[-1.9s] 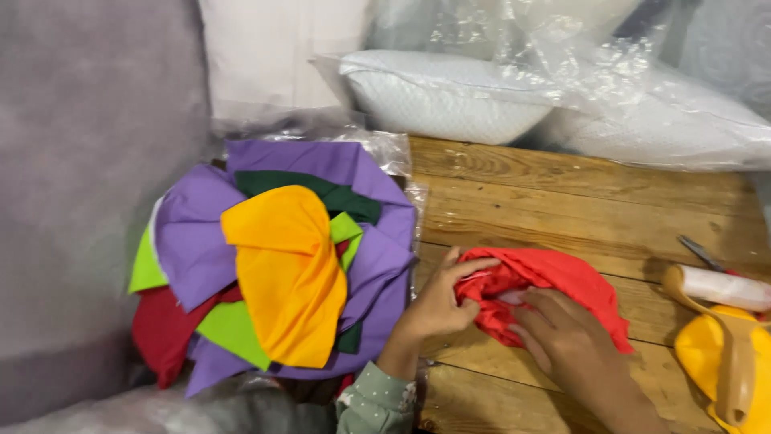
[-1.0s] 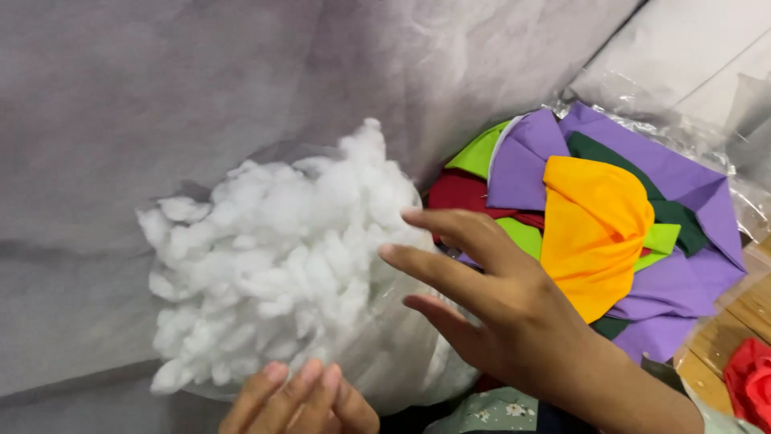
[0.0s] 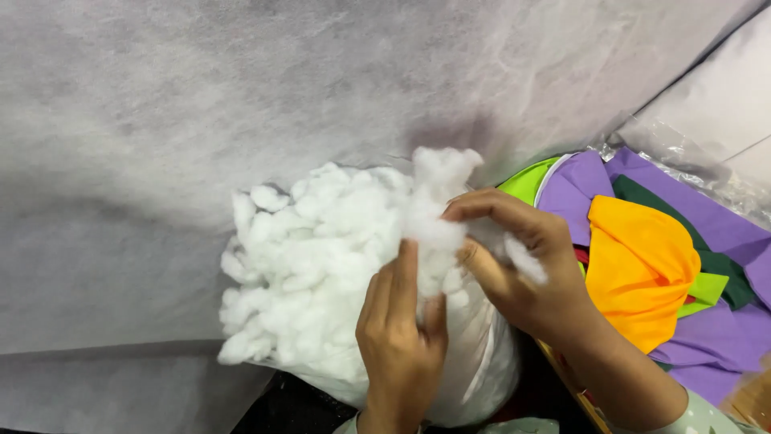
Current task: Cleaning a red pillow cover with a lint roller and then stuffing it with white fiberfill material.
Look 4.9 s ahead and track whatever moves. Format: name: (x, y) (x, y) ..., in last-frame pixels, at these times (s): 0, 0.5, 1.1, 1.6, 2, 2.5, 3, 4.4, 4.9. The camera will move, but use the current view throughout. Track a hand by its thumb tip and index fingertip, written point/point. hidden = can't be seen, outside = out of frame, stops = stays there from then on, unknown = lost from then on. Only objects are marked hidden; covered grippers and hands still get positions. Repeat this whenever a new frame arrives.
large white fiberfill clump: (443, 211) (606, 160) outside outside outside outside outside outside outside
left hand: (439, 291)/(407, 241) (373, 294)/(337, 243) outside outside outside outside outside outside outside
right hand: (467, 244)/(450, 223) (646, 149)/(645, 133) outside outside outside outside outside outside outside

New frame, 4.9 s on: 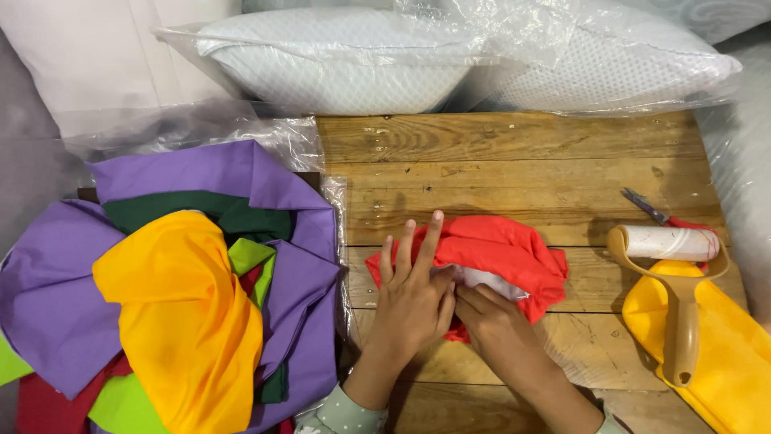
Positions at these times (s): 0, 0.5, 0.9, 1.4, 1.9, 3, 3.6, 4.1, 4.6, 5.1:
red pillow cover: (476, 272) (472, 278) (475, 277) (460, 266) (460, 268) (453, 293) (452, 304) (449, 294) (455, 238) (464, 260)
large white fiberfill clump: (478, 283) (459, 298) (452, 297) (456, 290) (460, 282) (430, 300) (440, 306) (462, 312) (465, 262) (465, 272)
left hand: (453, 286)/(453, 280) (442, 268)/(424, 279) (427, 291)/(426, 304) (448, 279)/(452, 266) (440, 261)/(432, 246) (393, 311)/(426, 266) (423, 294)/(421, 267) (450, 294)/(448, 278) (440, 231)/(449, 204) (449, 264)/(450, 237)
right hand: (460, 316)/(448, 295) (480, 316)/(470, 303) (455, 305)/(449, 288) (461, 296)/(456, 287) (457, 304)/(454, 306) (426, 314)/(421, 288) (424, 363)/(419, 335) (477, 299)/(466, 282) (469, 247)/(454, 230) (480, 256)/(470, 239)

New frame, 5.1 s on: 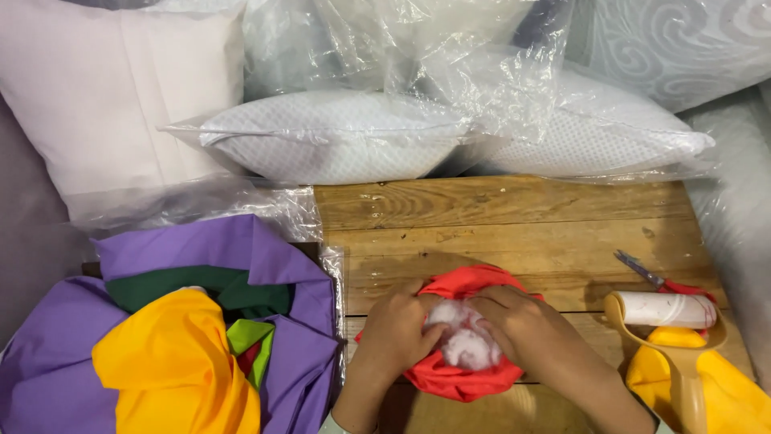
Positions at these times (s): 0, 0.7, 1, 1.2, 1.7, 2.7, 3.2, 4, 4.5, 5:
red pillow cover: (460, 332) (465, 328) (461, 328) (464, 328) (463, 329) (471, 315) (437, 328) stops
large white fiberfill clump: (464, 336) (459, 352) (463, 347) (466, 333) (467, 352) (474, 314) (474, 314) hidden hidden hidden
left hand: (447, 330)/(447, 302) (448, 332)/(433, 328) (440, 328)/(433, 329) (449, 333)/(432, 334) (455, 338)/(445, 340) (396, 370)/(400, 361) outside unknown
right hand: (477, 323)/(467, 304) (460, 352)/(444, 324) (479, 342)/(467, 329) (459, 370)/(456, 353) (469, 323)/(463, 318) (429, 374)/(413, 360) outside unknown

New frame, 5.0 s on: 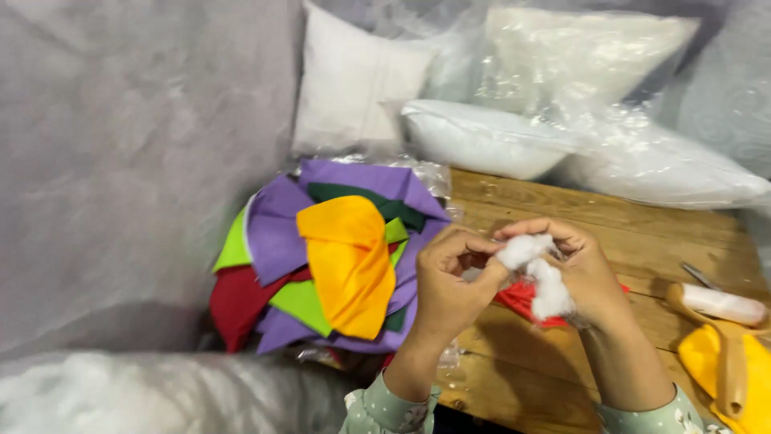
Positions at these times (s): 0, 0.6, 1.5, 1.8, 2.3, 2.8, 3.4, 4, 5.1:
red pillow cover: (542, 301) (542, 301) (542, 301) (542, 301) (533, 284) (550, 285) (559, 266) stops
small white fiberfill clump: (536, 271) (557, 274) (546, 283) (552, 271) (530, 286) (535, 289) (547, 280) (559, 267) (550, 273)
left hand: (504, 255)/(499, 251) (530, 273)/(531, 272) (542, 276)/(549, 272) (525, 266)/(533, 262) (514, 279)/(529, 265) (519, 277)/(540, 269) (546, 277)/(554, 271) (532, 252)/(537, 248) (542, 268)/(546, 259)
right hand: (515, 263)/(506, 234) (579, 279)/(574, 252) (565, 288)/(561, 279) (599, 278)/(591, 270) (546, 294)/(543, 285) (551, 305)/(550, 304) (557, 286)/(559, 273) (599, 270)/(598, 269) (566, 285)/(565, 275)

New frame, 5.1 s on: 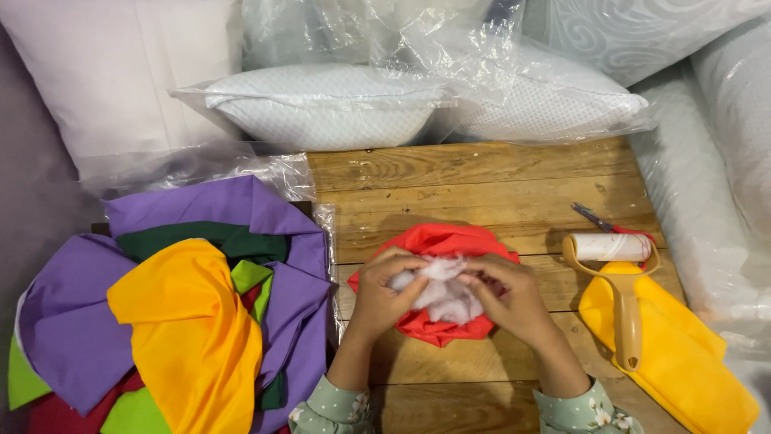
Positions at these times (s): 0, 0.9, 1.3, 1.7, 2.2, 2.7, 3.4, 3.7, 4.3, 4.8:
red pillow cover: (441, 282) (441, 282) (441, 282) (441, 282) (441, 282) (439, 279) (441, 278) (441, 278) (444, 277) (456, 287)
small white fiberfill clump: (440, 280) (412, 277) (437, 280) (454, 283) (451, 280) (449, 284) (447, 291) (447, 287) (436, 286) (437, 297)
left hand: (429, 277)/(430, 267) (404, 264)/(400, 262) (436, 272)/(431, 266) (460, 311)/(445, 260) (421, 273)/(427, 263) (443, 283)/(427, 280) (440, 287)/(442, 284) (420, 275)/(421, 275) (415, 288)/(416, 276) (412, 312)/(427, 265)
right hand: (460, 287)/(456, 275) (486, 274)/(483, 265) (457, 293)/(456, 267) (474, 279)/(474, 267) (483, 265)/(484, 261) (465, 279)/(465, 275) (451, 285)/(447, 278) (462, 277)/(460, 279) (446, 283)/(448, 274) (435, 341)/(429, 291)

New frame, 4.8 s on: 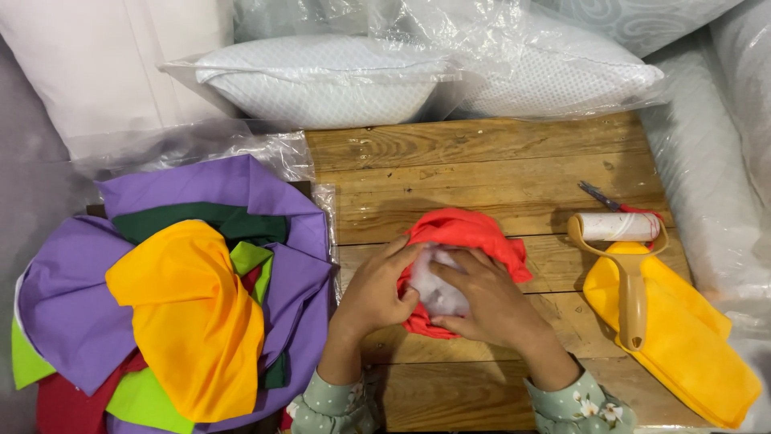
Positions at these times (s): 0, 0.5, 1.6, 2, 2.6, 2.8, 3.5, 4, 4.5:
red pillow cover: (458, 269) (456, 269) (461, 267) (461, 302) (457, 289) (460, 286) (451, 293) stops
small white fiberfill clump: (438, 280) (447, 272) (459, 306) (464, 318) (457, 281) (463, 282) (461, 295) (455, 292) (441, 289)
left hand: (413, 295)/(428, 247) (423, 288)/(440, 239) (442, 270)/(446, 268) (438, 327)/(439, 326) (433, 306)/(442, 264) (433, 287)/(434, 269) (445, 289)/(444, 272) (426, 277)/(427, 267) (411, 287)/(441, 268)
right hand: (436, 323)/(430, 274) (453, 283)/(450, 274) (474, 306)/(459, 280) (475, 323)/(471, 311) (469, 313)/(458, 263) (489, 281)/(487, 265) (469, 301)/(461, 282) (481, 286)/(465, 283) (455, 312)/(448, 311)

